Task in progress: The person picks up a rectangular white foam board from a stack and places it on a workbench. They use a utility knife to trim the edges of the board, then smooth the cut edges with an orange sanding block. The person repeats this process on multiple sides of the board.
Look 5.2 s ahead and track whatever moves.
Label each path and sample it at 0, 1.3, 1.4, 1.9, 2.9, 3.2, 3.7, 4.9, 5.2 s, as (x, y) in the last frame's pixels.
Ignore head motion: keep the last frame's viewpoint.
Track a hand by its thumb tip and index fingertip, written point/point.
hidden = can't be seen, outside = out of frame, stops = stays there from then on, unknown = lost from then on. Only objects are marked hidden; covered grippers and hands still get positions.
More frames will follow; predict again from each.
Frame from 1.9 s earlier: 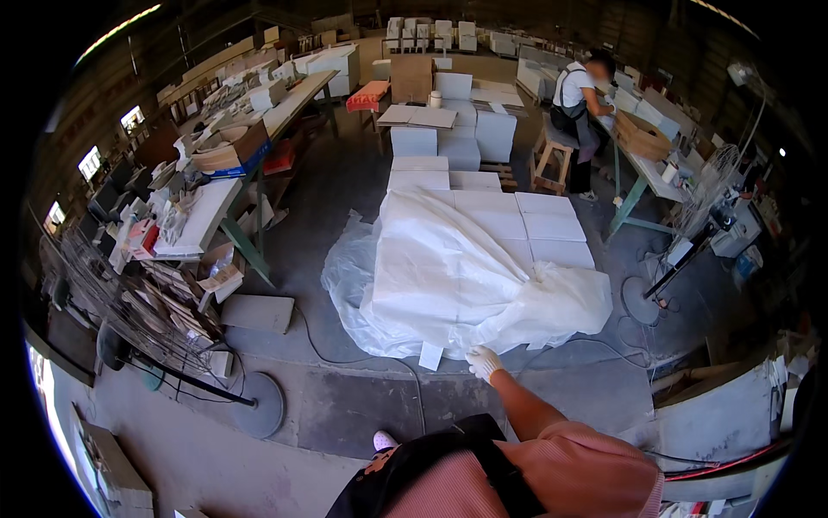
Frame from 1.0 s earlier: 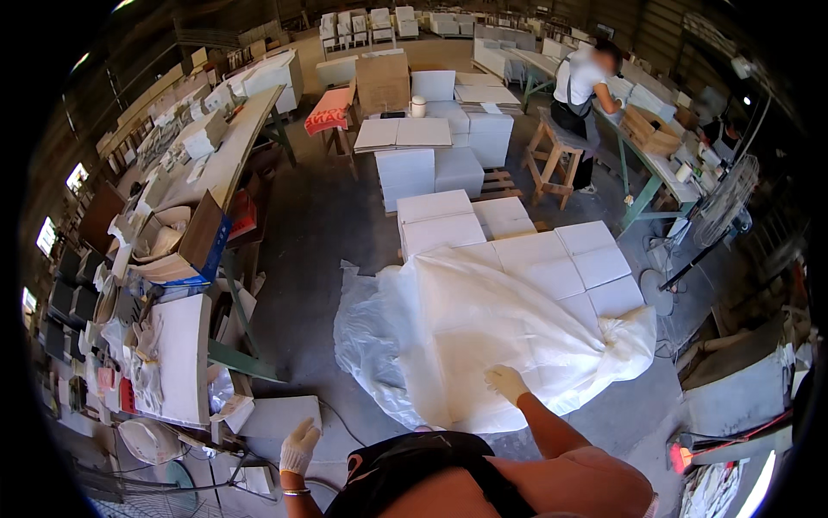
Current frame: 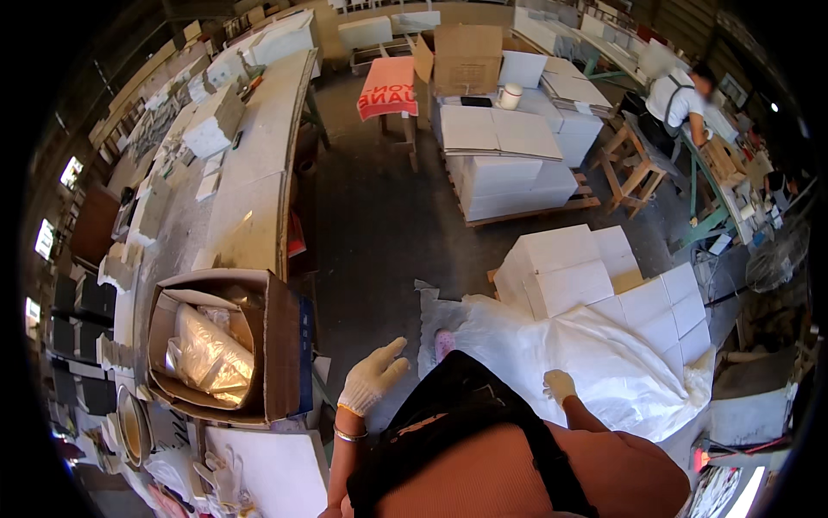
left hand: (404, 364)/(399, 344) (325, 127)/(320, 126) (319, 123)/(314, 121) (275, 134)/(266, 132) (278, 90)/(265, 92) (289, 74)/(277, 76) (300, 56)/(291, 60) (310, 29)/(305, 34) (296, 35)/(293, 40)
right hand: (545, 376)/(543, 379) (453, 163)/(455, 168) (450, 156)/(452, 161) (395, 106)/(395, 110) (366, 77)/(365, 80) (376, 68)/(375, 69) (387, 46)/(388, 48) (372, 37)/(373, 37) (344, 33)/(345, 35)

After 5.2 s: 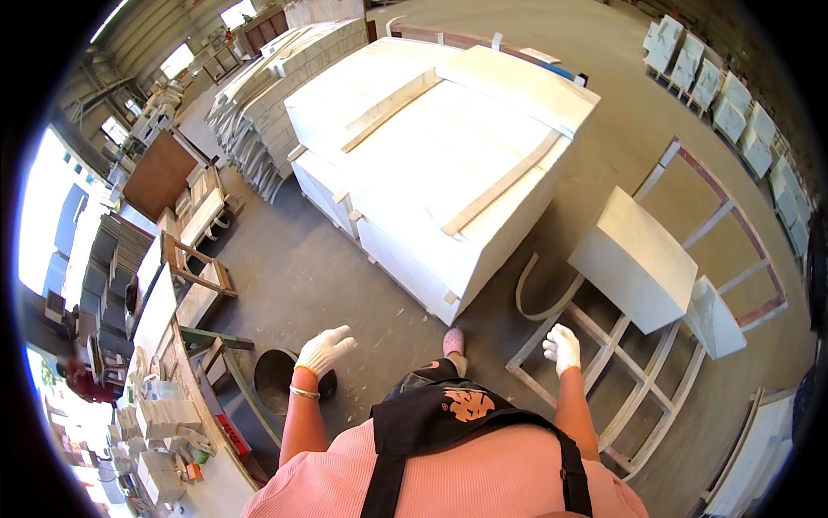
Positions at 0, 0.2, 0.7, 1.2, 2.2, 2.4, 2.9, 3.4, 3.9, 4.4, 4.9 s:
rectangular white marble-like board: (521, 85) (521, 85) (521, 85) (527, 96) (522, 112) (531, 118) (527, 126) (500, 151) (416, 244) (359, 369) (321, 468)
left hand: (352, 341)/(346, 335) (354, 262)/(349, 260) (406, 130)/(395, 129) (437, 80)/(422, 84) (440, 73)/(434, 80) (442, 86)/(433, 99) (446, 86)/(442, 101) (388, 150)/(401, 167) (330, 349)/(351, 350) (377, 511)/(388, 493) outside
right hand: (555, 332)/(554, 328) (566, 309)/(564, 308) (603, 192)/(603, 197) (578, 134)/(588, 141) (588, 142)/(590, 147) (609, 161)/(607, 167) (615, 143)/(609, 152) (609, 136)/(601, 145) (506, 145)/(501, 156) (376, 201)/(377, 214) (295, 327)/(303, 335)

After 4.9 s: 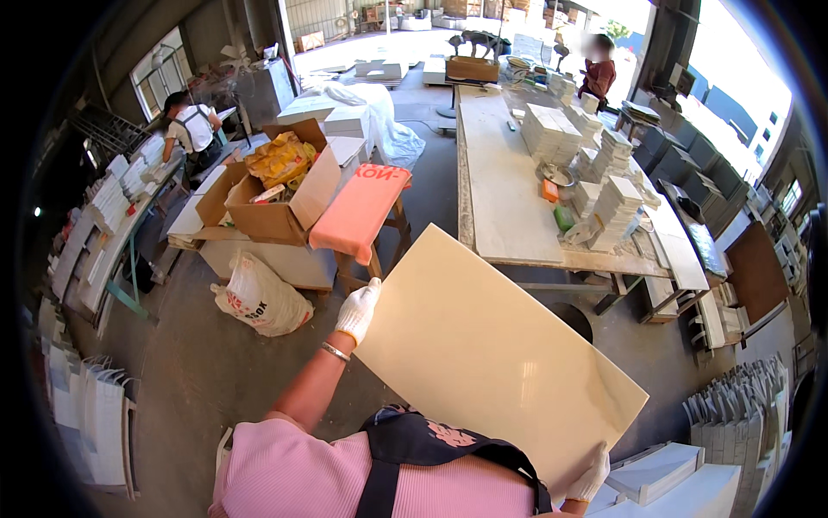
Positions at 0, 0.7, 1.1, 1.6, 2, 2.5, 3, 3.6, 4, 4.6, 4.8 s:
rectangular white marble-like board: (492, 356) (493, 258) (495, 271) (485, 255) (485, 241) (481, 267) (483, 234) (487, 210) (489, 193) stops
white glove-like wiping rag: (580, 232) (580, 232) (580, 232) (580, 232) (580, 232) (580, 232) (580, 232) (581, 236) (526, 233) (516, 166) (498, 156)
left hand: (375, 280)/(380, 300) (414, 186)/(409, 207) (451, 184)/(445, 201) (472, 169)/(466, 180) (470, 160)/(466, 172) (456, 157)/(448, 165) (454, 160)/(452, 169) (458, 157)/(447, 164) (477, 152)/(481, 148) stops
right hand: (608, 445)/(597, 439) (595, 343)/(585, 344) (574, 354)/(558, 357) (518, 340)/(515, 345) (512, 313)/(507, 321) (514, 307)/(507, 315) (504, 292)/(500, 309) (592, 262)/(607, 273) (531, 269)/(539, 272) (513, 174)/(517, 169) (493, 155)/(498, 154)

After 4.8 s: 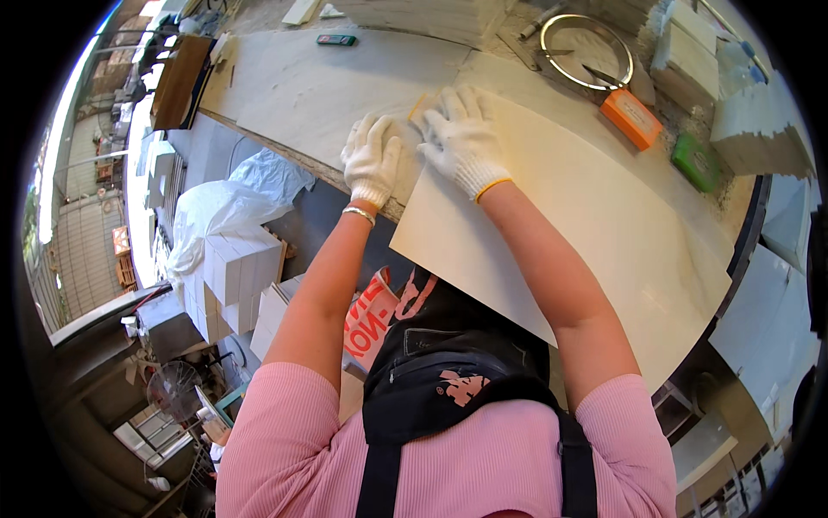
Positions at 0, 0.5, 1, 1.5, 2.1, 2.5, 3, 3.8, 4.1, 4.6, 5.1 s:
rectangular white marble-like board: (569, 233) (569, 233) (569, 233) (569, 233) (569, 233) (569, 233) (580, 258) (578, 246) (585, 246) (585, 245) (572, 233)
white glove-like wiping rag: (433, 117) (699, 260) (431, 156) (584, 340) (461, 179) (676, 348) (471, 134) (665, 347) (511, 205) (671, 397) (715, 299)
left hand: (396, 142)/(386, 120) (401, 144)/(390, 122) (410, 126)/(400, 108) (323, 210)/(322, 191) (361, 229)/(366, 209) (389, 223)/(398, 204) (395, 214)/(409, 210) (397, 209)/(402, 212) (395, 201)/(400, 204) (396, 203)/(399, 206) (395, 216)/(406, 221)
right hand: (434, 134)/(433, 118) (698, 259)/(705, 244) (448, 176)/(453, 152) (618, 326)/(632, 306) (474, 193)/(489, 166) (681, 329)/(699, 324) (467, 155)/(479, 136) (650, 327)/(670, 326) (504, 234)/(524, 207) (666, 384)/(673, 381) (745, 291)/(746, 277)

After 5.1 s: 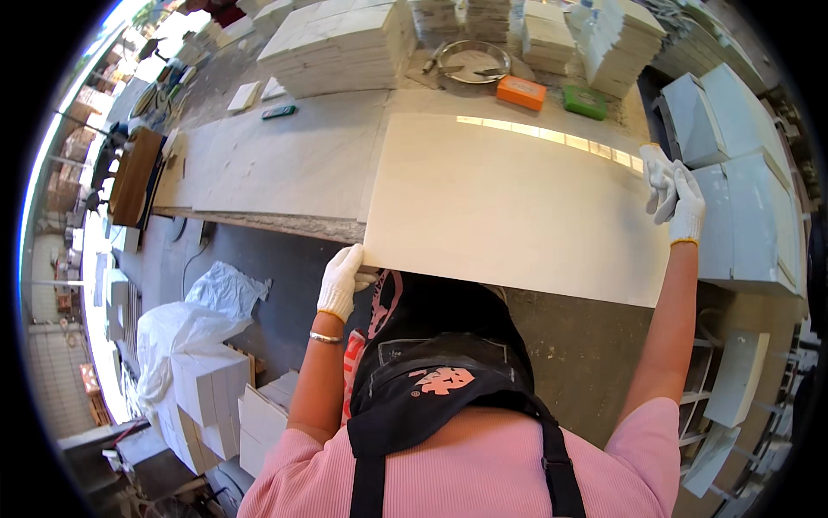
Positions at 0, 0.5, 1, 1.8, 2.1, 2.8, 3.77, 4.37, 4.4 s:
rectangular white marble-like board: (517, 205) (509, 205) (524, 203) (480, 220) stops
white glove-like wiping rag: (657, 179) (597, 101) stops
left hand: (358, 246)/(369, 254) (368, 247)/(382, 253) (374, 246)/(387, 255) (341, 205)/(338, 194) (401, 170)/(401, 144) stops
right hand: (680, 170)/(675, 163) (626, 110)/(630, 103) (676, 247)/(676, 253) (594, 237)/(607, 214) (490, 178)/(494, 154) (523, 138)/(525, 126) (518, 71)/(520, 69) (514, 75)/(514, 76) (513, 75)/(514, 76)

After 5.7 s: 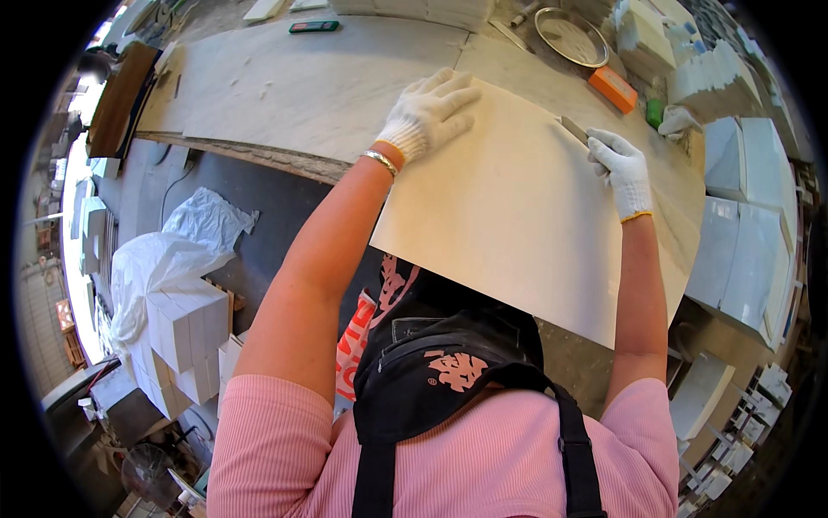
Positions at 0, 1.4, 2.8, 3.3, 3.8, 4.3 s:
small metal knife: (576, 131) (554, 116) (560, 131) (560, 128) (562, 141) (563, 137)
right hand: (592, 140)/(588, 135) (570, 127)/(567, 118) (570, 157)/(571, 139) (570, 149)/(570, 129) (573, 164)/(573, 147) (573, 158)/(572, 138)

